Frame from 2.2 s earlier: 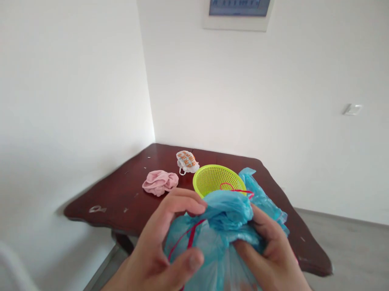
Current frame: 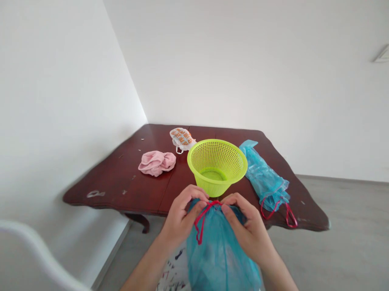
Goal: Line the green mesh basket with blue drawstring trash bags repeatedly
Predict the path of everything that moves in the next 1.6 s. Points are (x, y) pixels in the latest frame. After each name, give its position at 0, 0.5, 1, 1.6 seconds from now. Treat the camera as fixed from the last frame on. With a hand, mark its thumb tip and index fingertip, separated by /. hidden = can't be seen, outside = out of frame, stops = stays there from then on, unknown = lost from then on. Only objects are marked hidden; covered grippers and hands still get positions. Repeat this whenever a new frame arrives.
blue drawstring trash bag: (221, 251) (223, 255) (224, 245) (236, 226)
left hand: (205, 200)/(207, 205) (230, 238)/(214, 216) (205, 182)/(204, 189) (164, 209)/(157, 206)
right hand: (223, 204)/(221, 212) (226, 199)/(223, 205) (217, 202)/(215, 200) (272, 161)/(270, 168)

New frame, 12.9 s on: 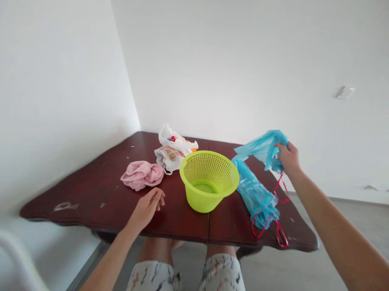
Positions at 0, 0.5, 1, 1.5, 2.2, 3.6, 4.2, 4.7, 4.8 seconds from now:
blue drawstring trash bag: hidden hidden hidden (248, 173) (248, 171) (249, 171) (259, 179) (262, 181) (262, 181)
left hand: (164, 192)/(164, 198) (163, 196)/(163, 204) (164, 200)/(165, 207) (165, 202)/(166, 208) stops

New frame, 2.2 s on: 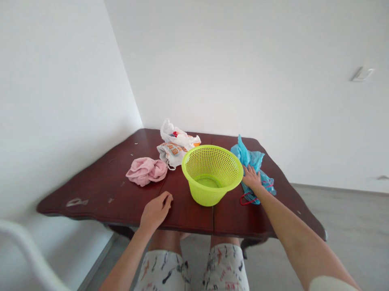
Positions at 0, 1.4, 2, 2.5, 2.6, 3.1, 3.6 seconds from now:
blue drawstring trash bag: (253, 164) (254, 164) (264, 172) (267, 174) stops
blue drawstring trash bag: (252, 192) (252, 192) (252, 192) (252, 192) (252, 192) (248, 174) (248, 165)
right hand: (239, 173)/(243, 166) (243, 170)/(247, 166) (267, 172)/(265, 163) (250, 190)/(249, 182) (245, 195)/(244, 189) (248, 163)/(249, 167) (275, 141)/(274, 150)

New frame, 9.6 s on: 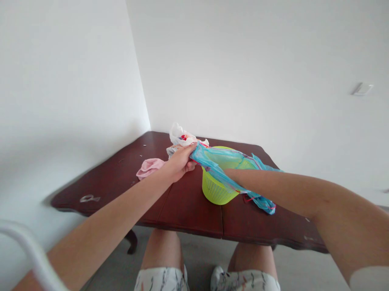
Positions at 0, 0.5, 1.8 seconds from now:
left hand: (202, 141)/(194, 154) (213, 178)/(217, 170) (213, 155)/(214, 150)

